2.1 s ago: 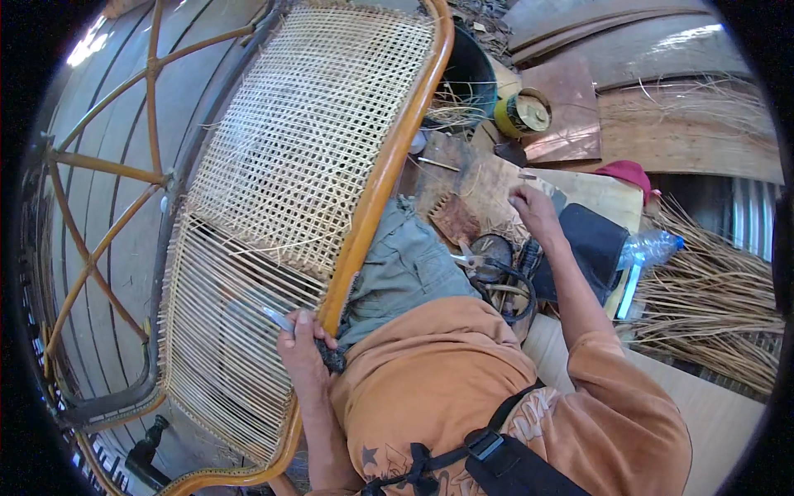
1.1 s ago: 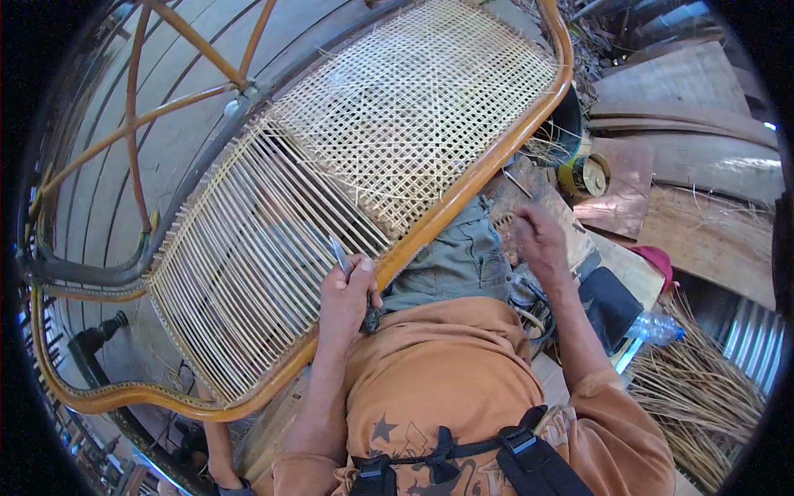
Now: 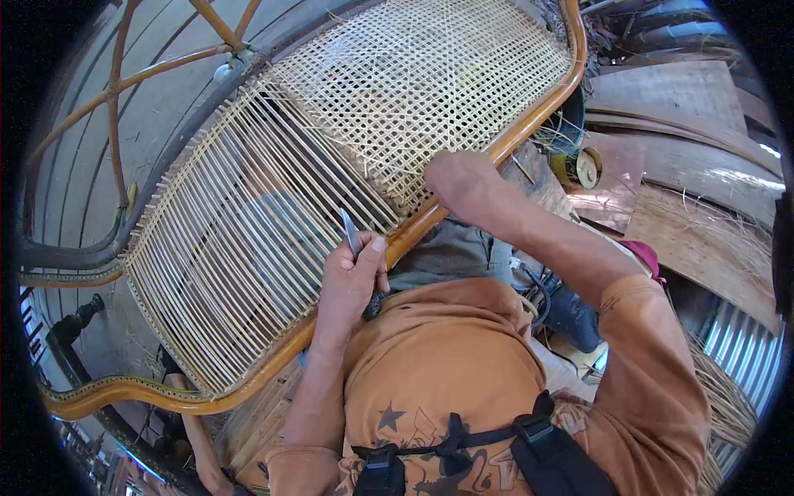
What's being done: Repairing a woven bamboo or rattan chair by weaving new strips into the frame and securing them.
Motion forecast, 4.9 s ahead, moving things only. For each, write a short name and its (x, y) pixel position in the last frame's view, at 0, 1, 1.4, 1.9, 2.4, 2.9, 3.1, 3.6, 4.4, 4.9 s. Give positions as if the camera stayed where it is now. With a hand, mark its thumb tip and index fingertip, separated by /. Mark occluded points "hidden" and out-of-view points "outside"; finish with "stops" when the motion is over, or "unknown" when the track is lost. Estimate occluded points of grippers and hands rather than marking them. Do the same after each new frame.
knife with black wrapped handle: (360, 258) (358, 262) (357, 258) (357, 259) (315, 222) (336, 139) (356, 146) (363, 145) (382, 155) (367, 154)
thin rattan strip: (372, 161) (372, 161) (372, 161) (372, 161) (376, 154) (401, 145) (412, 169) (415, 181) hidden hidden
left hand: (378, 237)/(386, 249) (374, 238)/(381, 256) (376, 239)/(381, 250) (376, 238)/(381, 250) (322, 204)/(328, 239) (367, 144)/(348, 149) (377, 157)/(362, 157) (389, 156)/(381, 160) (395, 171)/(392, 170) (392, 169)/(384, 167)
right hand: (441, 187)/(440, 185) (448, 179)/(445, 165) (453, 165)/(453, 164) (444, 185)/(446, 182) (384, 166)/(387, 161) (409, 171)/(414, 171) (423, 190)/(433, 195) (430, 203)/(435, 208) stops

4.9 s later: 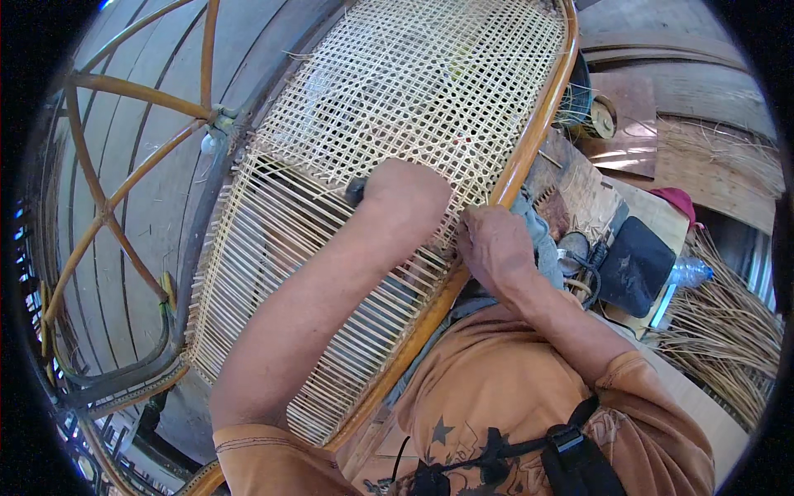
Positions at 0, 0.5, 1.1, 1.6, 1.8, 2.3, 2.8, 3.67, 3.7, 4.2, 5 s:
knife with black wrapped handle: (391, 201) (383, 201) (367, 186) (309, 201) (280, 212) (324, 210) (365, 199) (380, 189) (372, 188) (389, 204) (362, 195)
thin rattan strip: hidden hidden (434, 212) (403, 209) (388, 207) (411, 210) (434, 226) (431, 228) (428, 227) (433, 222) (396, 213)
left hand: (421, 211)/(412, 207) (425, 211)/(409, 204) (411, 199)/(393, 195) (370, 197)/(337, 198) (347, 200)/(313, 205) (394, 202)/(355, 208) (397, 199)/(392, 201) (410, 206)/(397, 199) (407, 205)/(393, 198) (411, 208)/(401, 206) (380, 208)/(364, 209)
right hand: (465, 234)/(472, 234) (469, 226)/(466, 226) (465, 213)/(461, 201) (465, 212)/(463, 208) (459, 208)/(463, 205) (426, 211)/(433, 208) (454, 220)/(457, 219) (451, 216)/(453, 206) (452, 216)/(453, 206) (452, 217)/(450, 208) (416, 207)/(420, 206)

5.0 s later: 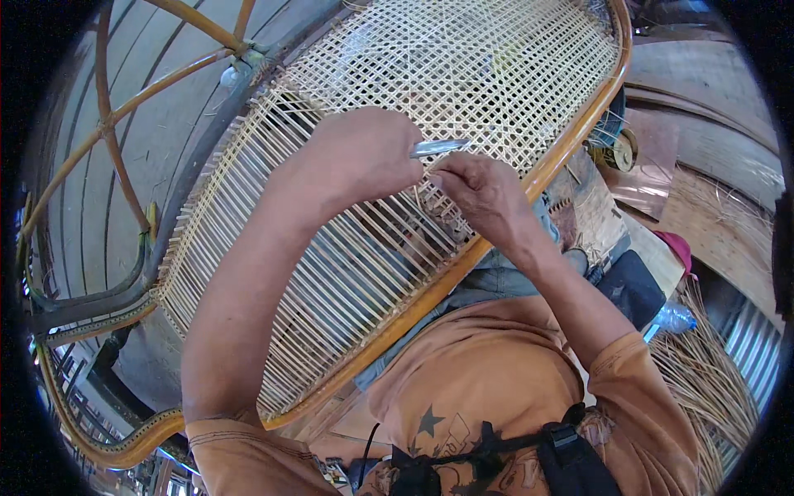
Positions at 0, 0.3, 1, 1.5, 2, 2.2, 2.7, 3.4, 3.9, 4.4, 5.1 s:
knife with black wrapped handle: (391, 153) (370, 156) (413, 152) (415, 162) (390, 157) (408, 164) (382, 160) (402, 153) (390, 145) (362, 142) (287, 189)
thin rattan strip: (428, 177) (441, 194) hidden hidden hidden hidden (433, 205) (429, 202) (426, 200) (423, 198) (393, 179)
left hand: (408, 170)/(388, 168) (405, 166)/(395, 168) (426, 179)/(422, 176) (427, 183)/(423, 183) (417, 176)/(413, 174) (423, 182)/(419, 182) (413, 175)/(407, 173) (426, 173)/(421, 170) (421, 174)/(413, 167) (409, 168)/(386, 154) (358, 176)/(319, 189)
right hand: (441, 181)/(443, 181) (458, 193)/(461, 195) (455, 203)/(462, 200) (455, 206)/(459, 203) (457, 204)/(460, 196) (457, 204)/(460, 195) (458, 200)/(458, 198) (457, 202)/(457, 192) (455, 198)/(455, 187) (456, 200)/(453, 190) (439, 177)/(443, 173)

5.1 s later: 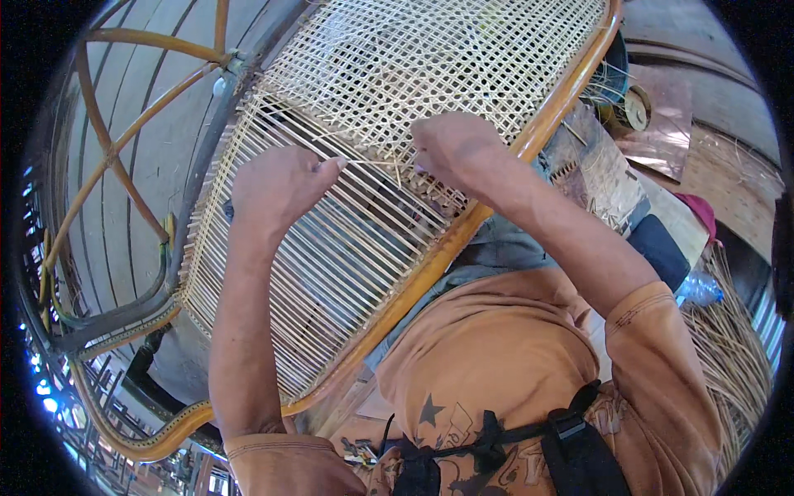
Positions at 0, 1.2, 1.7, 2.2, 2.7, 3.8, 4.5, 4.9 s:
knife with black wrapped handle: (273, 188) (342, 144) (353, 133) (346, 143) (347, 142) (332, 176) (345, 192) (353, 179)
thin rattan strip: (376, 162) (408, 176) (407, 184) (407, 188) (410, 188) (403, 182) hidden hidden
left hand: (337, 165)/(305, 183) (377, 150)/(367, 150) (383, 151)/(374, 149) (379, 156)/(372, 150) (382, 161)/(372, 149) (375, 168)/(354, 172) (376, 182)/(369, 188) (387, 165)/(376, 172)
right hand: (424, 154)/(429, 150) (428, 181)/(428, 174) (431, 180)/(432, 176) (426, 183)/(436, 186) (427, 183)/(438, 188) (426, 184)/(429, 187) (428, 189)/(427, 194) (422, 181)/(419, 187)

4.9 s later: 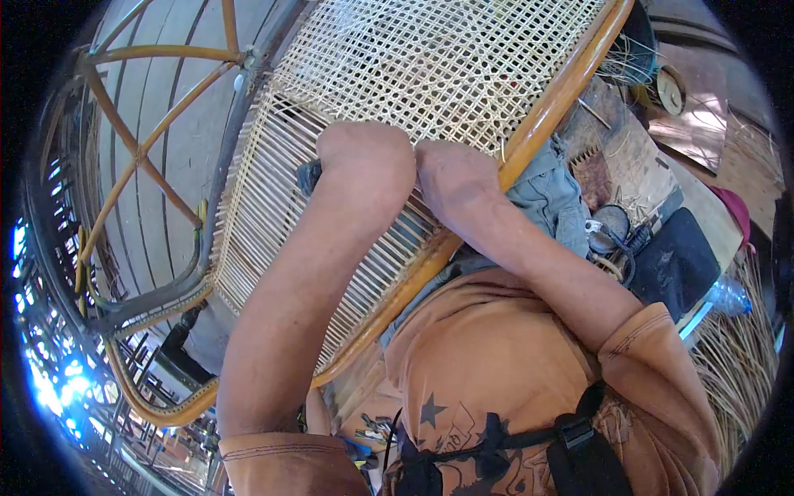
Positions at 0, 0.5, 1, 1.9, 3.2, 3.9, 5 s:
knife with black wrapped handle: (354, 171) (369, 153) (356, 161) (369, 150) (358, 154) (347, 149) (314, 162)
left hand: (385, 157)/(377, 163) (393, 158)/(382, 157) (382, 158)/(380, 153) (391, 149)/(385, 147) (381, 156)/(379, 149) (388, 152)/(376, 155) (367, 150)/(343, 149)
right hand: (427, 169)/(426, 175) (418, 163)/(416, 166) (425, 155)/(425, 156) (425, 157)/(429, 153) (418, 160)/(423, 151) stops

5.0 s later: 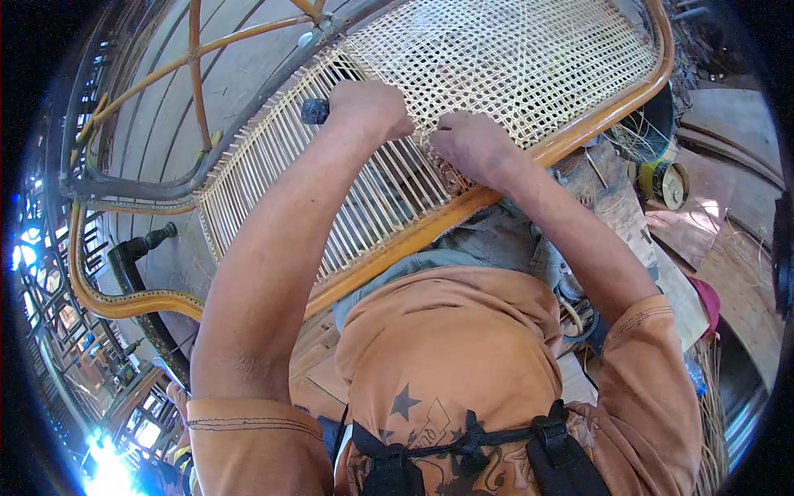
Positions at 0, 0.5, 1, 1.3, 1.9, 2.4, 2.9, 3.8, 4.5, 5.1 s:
knife with black wrapped handle: (352, 115) (326, 126) (374, 138) (385, 137) (379, 135) (378, 128) (382, 123) (387, 149) (384, 142) (378, 138)
thin rattan strip: (418, 136) (411, 127) (425, 130) (427, 135) (420, 136) (415, 131) (410, 129) (418, 124) (407, 120) (419, 115)
left hand: (401, 123)/(379, 117) (386, 122)/(356, 120) (414, 125)/(389, 147) (412, 127)/(399, 137) (398, 120)/(390, 135) (402, 119)/(390, 138) (406, 115)/(394, 132) (414, 138)/(408, 136) (405, 131)/(402, 126) (411, 122)/(401, 119)
right hand: (440, 148)/(445, 144) (438, 136)/(440, 133) (448, 122)/(450, 119) (459, 125)/(456, 121) (455, 134)/(456, 130) (439, 138)/(431, 135) (427, 150)/(421, 141) (433, 112)/(424, 105) (418, 121)/(413, 116) (423, 120)/(422, 116)

